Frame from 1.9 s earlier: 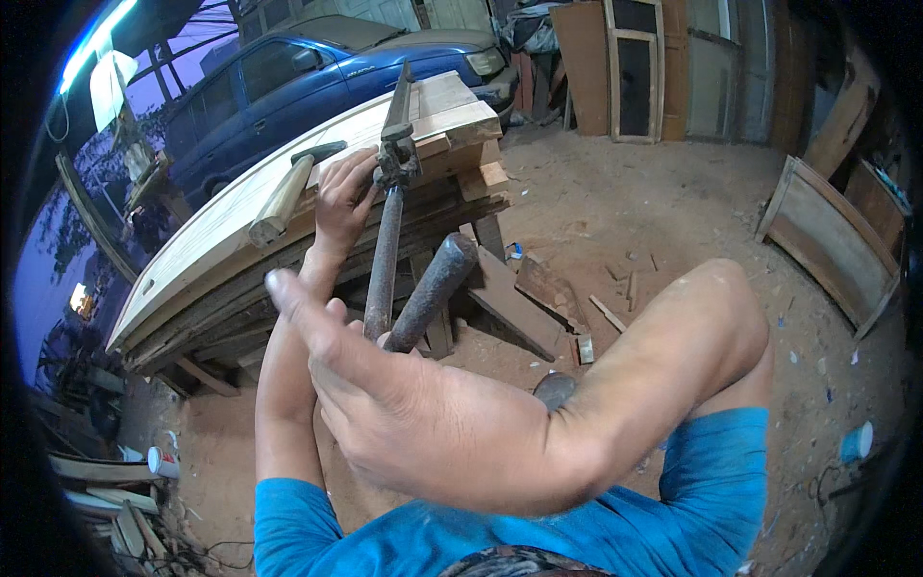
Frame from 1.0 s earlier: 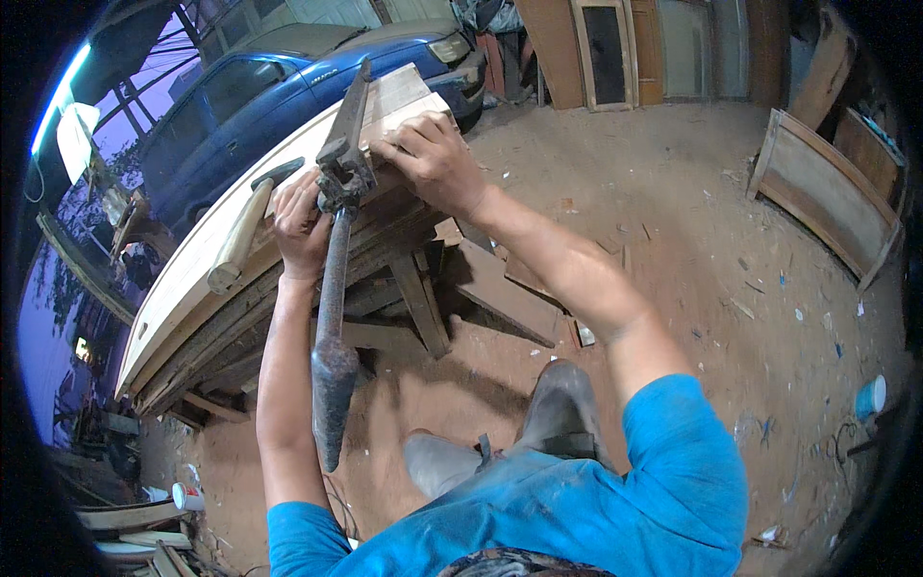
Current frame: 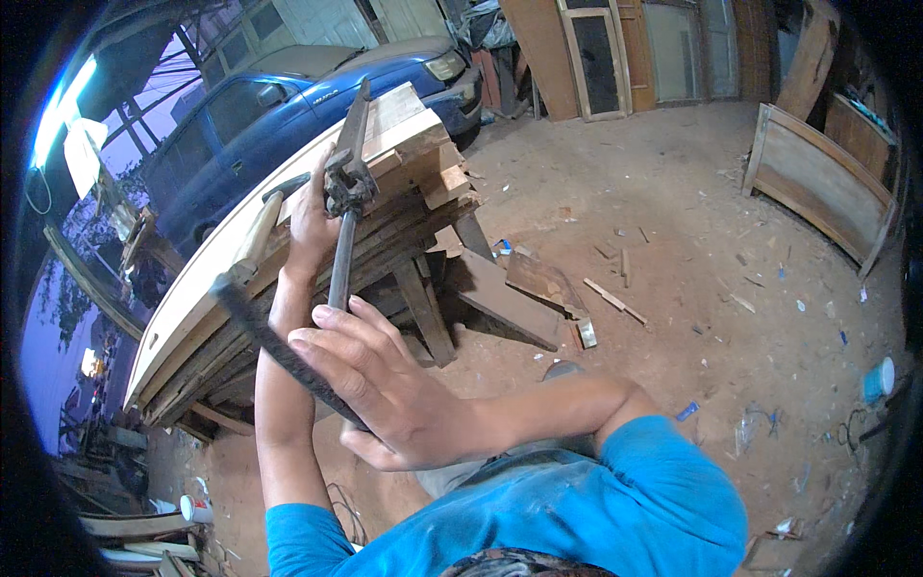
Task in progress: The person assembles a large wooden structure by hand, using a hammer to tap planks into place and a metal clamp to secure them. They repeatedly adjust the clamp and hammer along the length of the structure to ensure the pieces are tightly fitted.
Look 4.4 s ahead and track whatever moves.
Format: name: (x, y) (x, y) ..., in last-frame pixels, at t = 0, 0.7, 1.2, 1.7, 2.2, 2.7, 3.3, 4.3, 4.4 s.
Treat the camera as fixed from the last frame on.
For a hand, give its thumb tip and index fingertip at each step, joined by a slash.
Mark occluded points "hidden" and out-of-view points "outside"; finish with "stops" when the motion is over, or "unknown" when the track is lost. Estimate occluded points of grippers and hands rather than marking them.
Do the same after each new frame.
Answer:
small thin wooden strip: (384, 164) (386, 163) (382, 170) (384, 166) (382, 167) (403, 251) (450, 405) (462, 393) (461, 364)
left hand: (359, 201)/(332, 141) (344, 211)/(330, 172) (328, 211)/(326, 189) (333, 205)/(330, 184) (332, 210)/(319, 182) (444, 355)/(441, 202) (241, 405)/(254, 387) (230, 374)/(232, 367) (239, 351)/(241, 346)
right hand: (351, 424)/(300, 343) (437, 178)/(426, 115) (411, 166)/(394, 156) (412, 163)/(393, 153) (411, 183)/(400, 157) (354, 472)/(318, 409) (459, 358)/(450, 336) (466, 395)/(465, 383) (469, 383)/(468, 369)

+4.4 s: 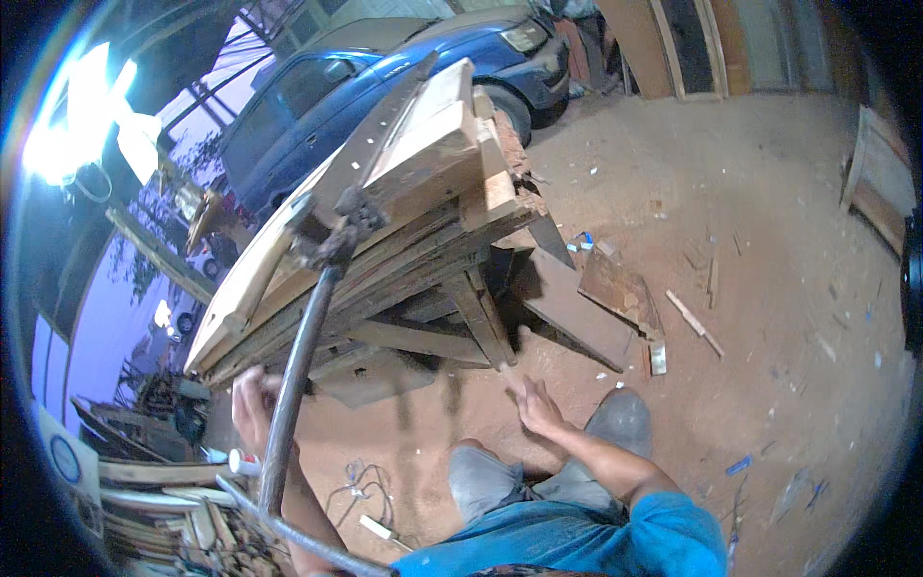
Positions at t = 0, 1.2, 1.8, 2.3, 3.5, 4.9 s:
small thin wooden strip: (512, 381) (398, 188) (392, 189) (397, 193) (394, 190) (384, 193)
left hand: (248, 388)/(254, 378) (287, 299)/(280, 273) (367, 286)/(285, 264) (351, 334)/(315, 330) (360, 308)/(324, 295) (352, 235)/(332, 197)
right hand: (516, 405)/(519, 387) (462, 178)/(435, 161) (456, 182)/(427, 164) (454, 181)/(428, 165) (451, 181)/(424, 167) (426, 190)/(391, 176)

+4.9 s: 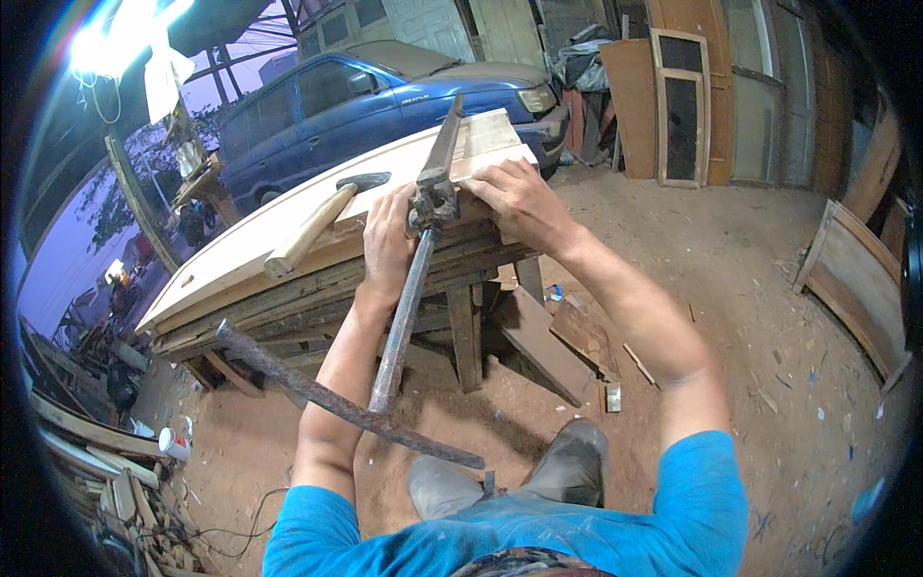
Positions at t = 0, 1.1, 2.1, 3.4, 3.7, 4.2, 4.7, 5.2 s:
metal bar clamp with T-handle: (428, 238) (428, 238) (406, 250) (466, 217) (477, 210) (473, 211) (463, 220) (461, 218)
small thin wooden strip: (463, 193) (471, 189) (451, 199) (443, 195) (445, 194) (440, 194) stops
left hand: (413, 222)/(412, 184) (420, 220)/(419, 197) (431, 213)/(427, 196) (430, 212)/(425, 193) (429, 211)/(425, 181) (424, 214)/(432, 171) stops
right hand: (490, 202)/(470, 183) (499, 198)/(480, 177) (422, 411)/(403, 348) (409, 408)/(455, 330) (452, 451)/(447, 431) (432, 418)/(456, 336) (466, 406)/(379, 385) (452, 407)/(452, 362)

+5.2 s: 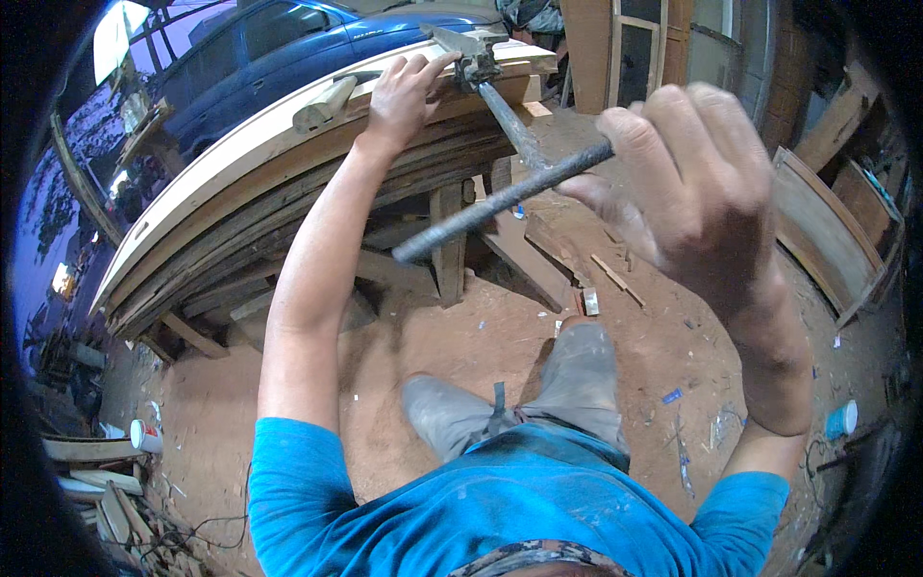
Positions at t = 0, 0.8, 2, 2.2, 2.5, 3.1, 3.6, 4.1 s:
metal bar clamp with T-handle: (487, 94) (483, 175) (456, 95) (355, 219) (449, 92) (463, 100) (437, 100) (456, 99)
small thin wooden strip: (450, 81) hidden (525, 66) stops
left hand: (436, 95)/(457, 51) (553, 271)/(574, 254) outside/(658, 38) (736, 82)/(670, 96) (235, 254)/(350, 136) (208, 125)/(280, 160) outside outside
right hand: (592, 188)/(624, 119) (496, 104)/(500, 78) (444, 255)/(433, 263) (376, 277)/(377, 255) (594, 188)/(614, 151) (569, 208)/(615, 186) (508, 303)/(502, 247) (542, 299)/(520, 269)

